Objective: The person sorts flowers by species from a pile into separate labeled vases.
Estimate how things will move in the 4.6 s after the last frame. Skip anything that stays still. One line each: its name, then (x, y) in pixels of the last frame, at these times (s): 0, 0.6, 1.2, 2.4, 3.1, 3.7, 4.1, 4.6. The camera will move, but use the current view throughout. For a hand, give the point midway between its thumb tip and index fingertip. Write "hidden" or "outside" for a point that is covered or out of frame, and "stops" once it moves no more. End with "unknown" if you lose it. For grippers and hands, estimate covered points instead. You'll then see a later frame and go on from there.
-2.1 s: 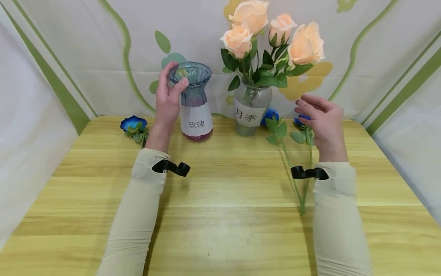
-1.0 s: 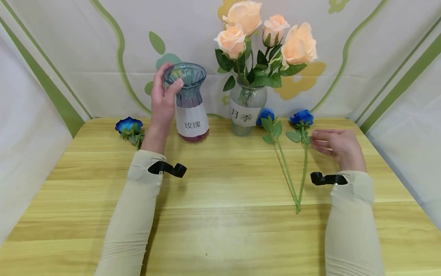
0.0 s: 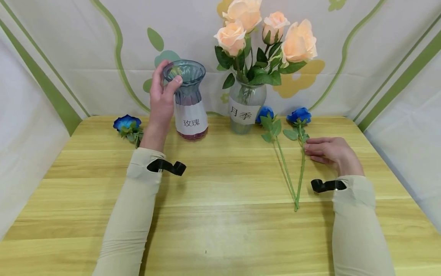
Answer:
blue rose: (302, 142) (301, 142) (302, 139) (321, 118) (334, 111) (331, 101) (339, 96) (342, 85)
right hand: (308, 143) (304, 145) (305, 142) (322, 120) (337, 111) (335, 104) (342, 97) (341, 85)

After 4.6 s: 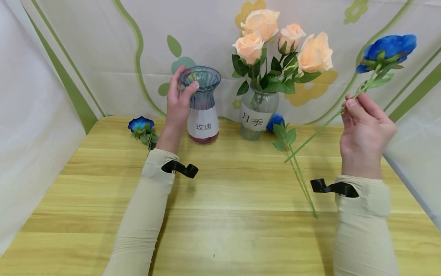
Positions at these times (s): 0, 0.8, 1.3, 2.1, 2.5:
blue rose: (357, 95) (363, 65) (356, 62) (322, 51) (327, 41)
right hand: (356, 95) (359, 67) (343, 67) (304, 60) (305, 49)

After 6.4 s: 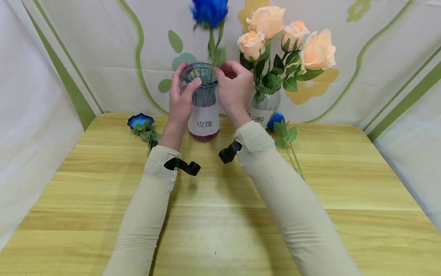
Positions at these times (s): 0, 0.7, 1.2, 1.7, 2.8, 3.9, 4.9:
blue rose: (214, 57) (224, 67) stops
right hand: (216, 60) (224, 69) (229, 86) (245, 104) (274, 123) (304, 138) (294, 154)

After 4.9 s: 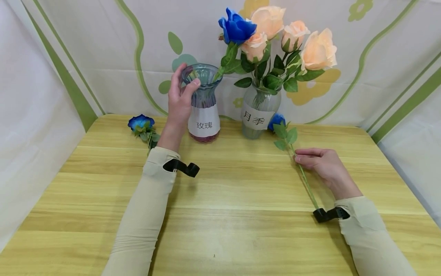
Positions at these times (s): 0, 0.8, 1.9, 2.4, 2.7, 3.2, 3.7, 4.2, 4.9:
blue rose: (291, 147) (301, 137) (306, 133) (316, 123) (315, 121) (322, 111) (318, 96) (317, 83) (313, 73)
right hand: (295, 155) (304, 144) (309, 135) (312, 129) (312, 123) (314, 112) (307, 100) (302, 88) (293, 77)

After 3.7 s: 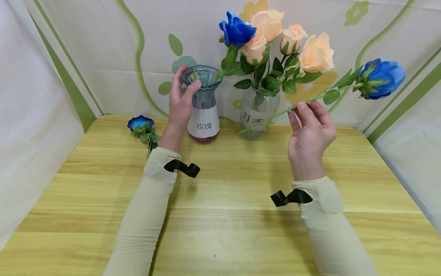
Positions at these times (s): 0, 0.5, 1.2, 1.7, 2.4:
blue rose: (318, 97) (317, 86) (314, 76) (308, 74) (308, 60)
right hand: (305, 102) (301, 90) (292, 79) (288, 77) (289, 62)

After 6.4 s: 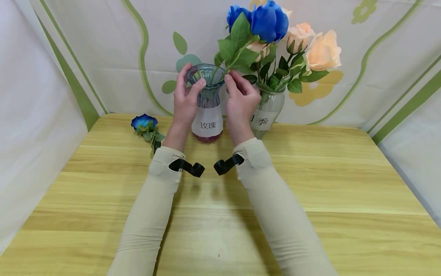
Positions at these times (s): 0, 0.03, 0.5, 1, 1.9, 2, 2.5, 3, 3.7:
blue rose: (232, 64) (231, 65) (215, 75) stops
left hand: (195, 69) (195, 69) (196, 69) (195, 69) (192, 69) (187, 70) (162, 70) (150, 93) (145, 127)
right hand: (229, 69) (229, 70) (227, 81) (224, 81) (220, 89) (220, 89) (222, 86) stops

